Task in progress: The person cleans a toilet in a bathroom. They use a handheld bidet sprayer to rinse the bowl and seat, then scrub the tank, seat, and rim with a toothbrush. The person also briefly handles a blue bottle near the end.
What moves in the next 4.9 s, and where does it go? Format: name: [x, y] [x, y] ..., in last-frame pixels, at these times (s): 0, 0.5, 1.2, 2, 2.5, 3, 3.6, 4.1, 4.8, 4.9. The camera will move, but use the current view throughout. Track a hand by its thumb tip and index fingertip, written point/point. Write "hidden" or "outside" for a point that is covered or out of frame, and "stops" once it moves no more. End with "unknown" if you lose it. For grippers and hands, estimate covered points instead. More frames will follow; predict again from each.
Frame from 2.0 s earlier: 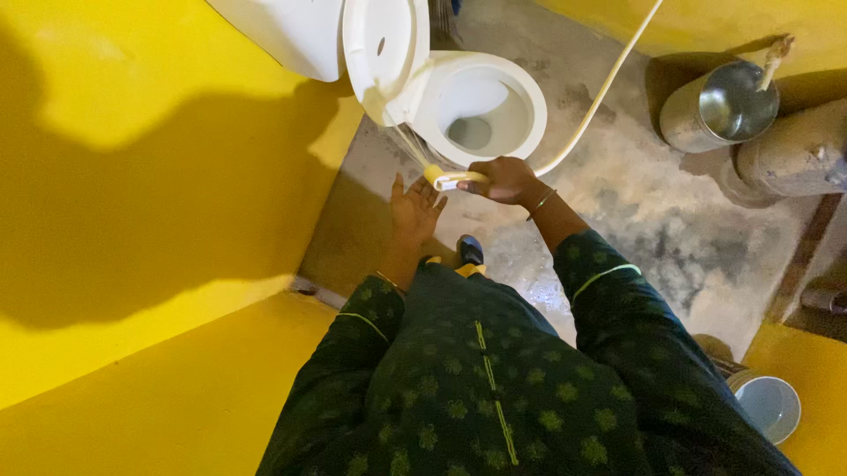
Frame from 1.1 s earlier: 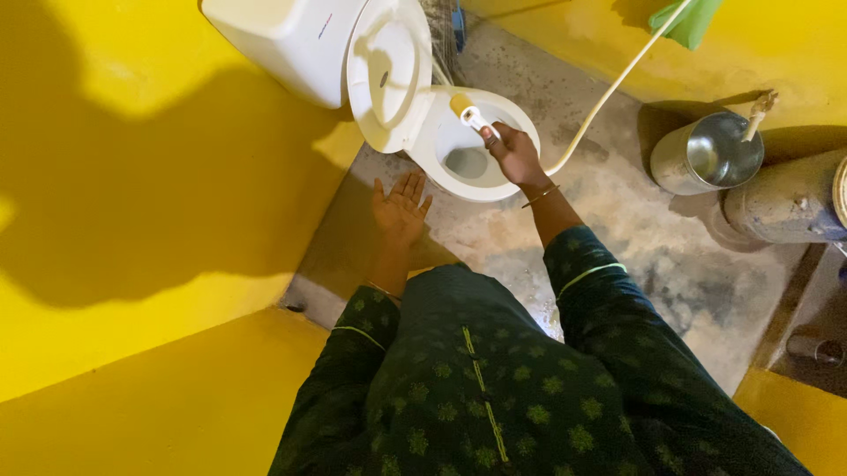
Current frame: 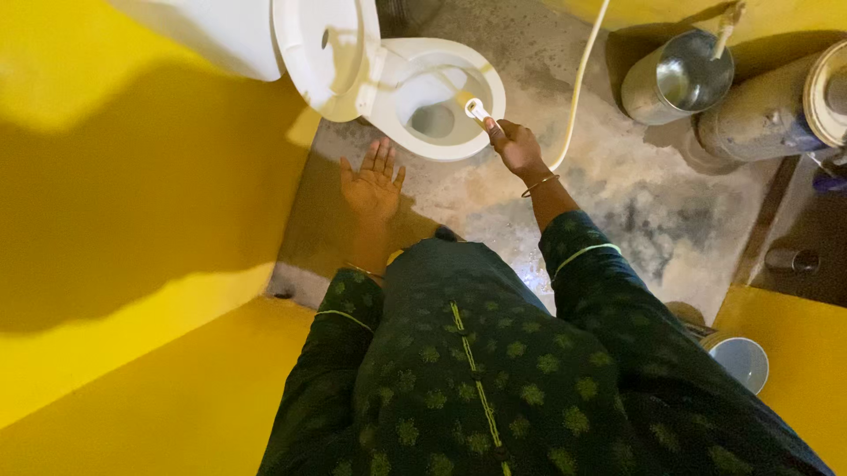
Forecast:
white handheld bidet sprayer with hose: [478, 112] [504, 126] [493, 138] [474, 112] [490, 120] [471, 118] [491, 117] [471, 98] [466, 77] [459, 81]
left hand: [341, 159]/[377, 142] [357, 134]/[396, 114] [336, 149]/[376, 124] [316, 185]/[350, 160] [329, 169]/[365, 147] [354, 123]/[374, 99] [348, 121]/[366, 105] [357, 145]/[334, 133] [361, 136]/[316, 126] [358, 136]/[307, 117]
right hand: [488, 120]/[493, 144] [514, 135]/[523, 155] [501, 139]/[516, 172] [482, 120]/[486, 150] [497, 126]/[506, 151] [481, 121]/[484, 154] [501, 120]/[488, 151] [487, 101]/[469, 135] [479, 82]/[468, 117] [473, 88]/[462, 121]

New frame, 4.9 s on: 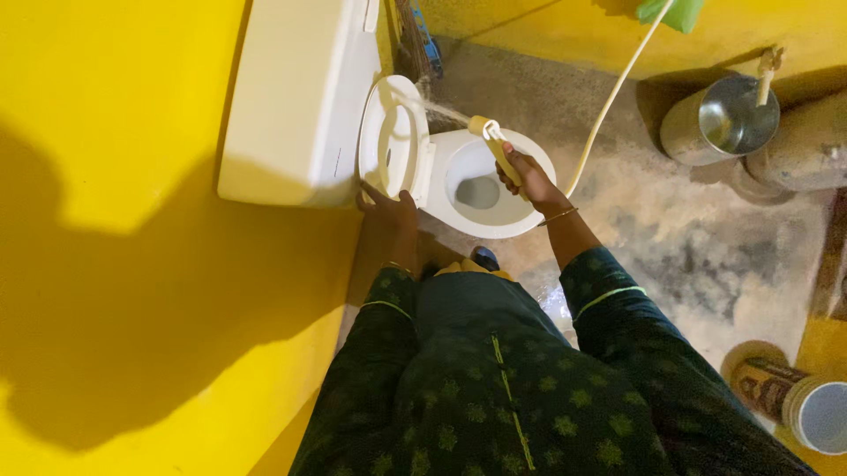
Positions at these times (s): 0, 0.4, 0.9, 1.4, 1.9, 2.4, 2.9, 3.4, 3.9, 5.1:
white handheld bidet sprayer with hose: [495, 138] [461, 153] [450, 146] [455, 154] [556, 173] [548, 197] [492, 209] [471, 211] [506, 197] [466, 191]
white toilet seat ring: [397, 140] [395, 150] [394, 149] [406, 159] [487, 170] [480, 174] stops
left hand: [403, 192]/[358, 180] [386, 173]/[368, 143] [378, 168]/[367, 153] [418, 173]/[412, 174] [545, 222]/[537, 206] [520, 169]/[531, 165] [451, 187]/[464, 176] [386, 191]/[402, 175] [390, 186]/[409, 174] [344, 190]/[361, 179]
right hand: [509, 142]/[500, 172] [463, 171]/[467, 168] [445, 182]/[460, 158] [447, 168]/[462, 156] [554, 191]/[562, 181] [554, 209]/[560, 191] [497, 225]/[503, 210] [476, 219]/[483, 216] [505, 205]/[518, 208] [474, 193]/[483, 219]

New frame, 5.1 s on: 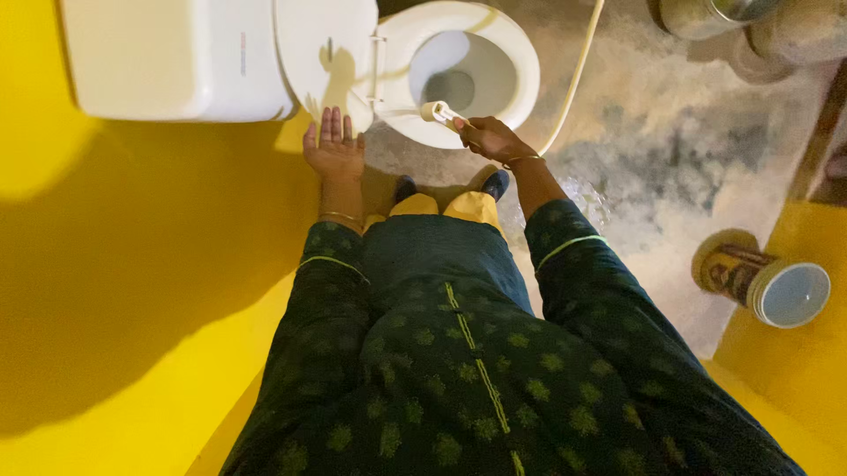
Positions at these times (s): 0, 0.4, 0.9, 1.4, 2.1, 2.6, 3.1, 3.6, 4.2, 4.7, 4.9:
white handheld bidet sprayer with hose: [446, 116] [450, 69] [461, 54] [456, 60] [450, 99] [518, 128] [520, 167] [525, 132] [461, 172] [469, 169] [464, 175]
white oval toilet lid: [327, 53] [327, 53] [327, 53] [327, 53] [343, 72] [415, 82] [444, 81] [444, 106] stops
left hand: [311, 125]/[328, 109] [312, 134]/[321, 122] [308, 127]/[313, 108] [305, 120]/[318, 112] [313, 109]/[320, 103] [445, 137]/[448, 138] [484, 122]/[499, 130] [477, 116]/[495, 132] [410, 146]/[437, 136] [379, 153]/[404, 146] [376, 149]/[401, 139]
right hand: [455, 118]/[467, 147] [462, 77]/[456, 109] [469, 61]/[469, 94] [463, 69]/[462, 97] [459, 115]/[454, 119] [502, 159]/[511, 122] [521, 175]/[529, 172] [525, 136]/[539, 138] [467, 178]/[478, 170] [464, 178]/[487, 173] [463, 185]/[482, 180]

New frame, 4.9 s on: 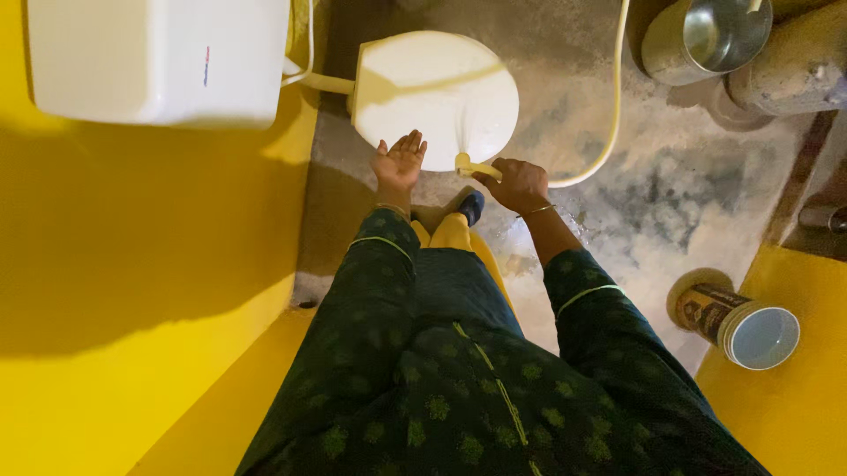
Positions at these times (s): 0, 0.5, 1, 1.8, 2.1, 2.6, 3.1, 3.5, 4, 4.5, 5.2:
white handheld bidet sprayer with hose: [475, 168] [433, 176] [405, 171] [406, 145] [412, 112] [433, 73] [442, 60] [426, 18] outside [383, 59] [386, 112]
left hand: [382, 143]/[408, 136] [353, 157]/[372, 141] [334, 164]/[350, 145] [316, 157]/[326, 131] [309, 148]/[315, 120] [297, 124]/[302, 92] [299, 122]/[304, 89] [284, 108]/[288, 72] [277, 124]/[290, 88] [285, 124]/[295, 87] [297, 121]/[303, 91]
right hand: [474, 177]/[493, 175] [440, 183]/[451, 171] [413, 179]/[422, 165] [420, 146]/[419, 141] [425, 113]/[422, 122] [450, 84]/[440, 96] [459, 65]/[448, 91] [449, 16]/[441, 56] outside/[444, 17] [393, 46]/[407, 84] [406, 108]/[417, 114]

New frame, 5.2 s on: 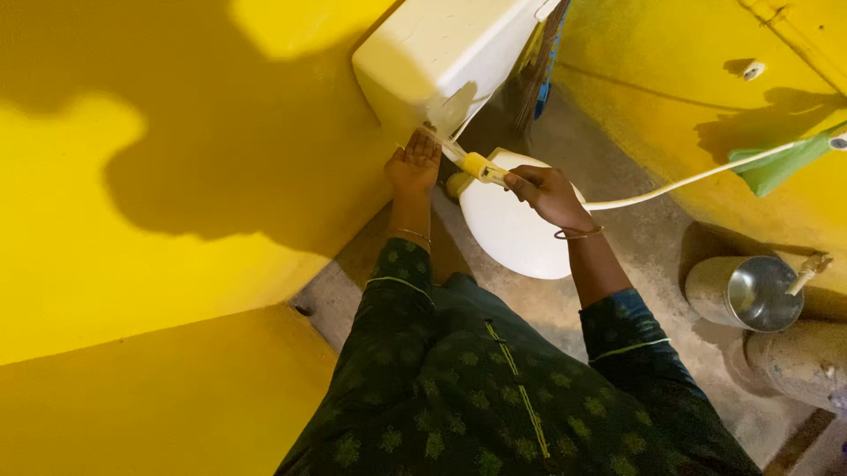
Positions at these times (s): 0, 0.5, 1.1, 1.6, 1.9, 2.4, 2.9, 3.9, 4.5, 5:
white handheld bidet sprayer with hose: [490, 172] [561, 134] [585, 129] [586, 130] [605, 146] [640, 178] [641, 175] [569, 183] [516, 180] [522, 175]
left hand: [398, 146]/[418, 129] [422, 152]/[442, 137] [469, 118]/[494, 103] [485, 124]/[512, 112] [511, 127]/[540, 124] [575, 154]/[600, 162] [571, 155]/[593, 162] [450, 173]/[462, 172] [413, 182]/[427, 181] [419, 142]/[438, 128]
right hand: [508, 177]/[508, 187] [574, 146]/[563, 166] [588, 149]/[572, 157] [591, 146]/[575, 159] [601, 162]/[588, 178] [634, 191]/[625, 200] [636, 189]/[631, 195] [581, 179]/[570, 205] [531, 183]/[526, 210] [537, 181]/[531, 199]

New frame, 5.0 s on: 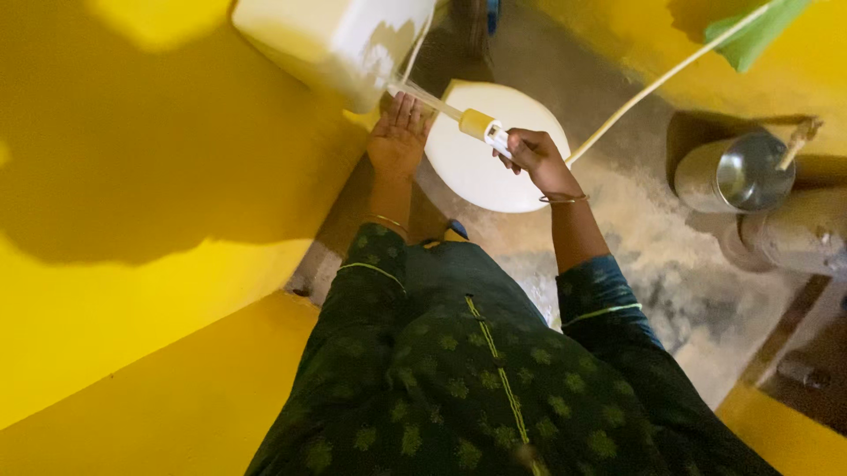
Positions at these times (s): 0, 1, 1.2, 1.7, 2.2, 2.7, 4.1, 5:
white handheld bidet sprayer with hose: [492, 134] [587, 154] [675, 190] outside outside outside [842, 21] outside
left hand: [382, 114]/[399, 95] [532, 123]/[553, 126] [620, 180]/[631, 164] [796, 190]/[785, 163] [787, 67]/[778, 61] [747, 22]/[751, 21] [705, 116]/[698, 108] outside
right hand: [509, 137]/[507, 157] [548, 181]/[570, 152] [609, 196]/[628, 169] [759, 176]/[784, 165] outside outside [758, 52]/[773, 43] outside

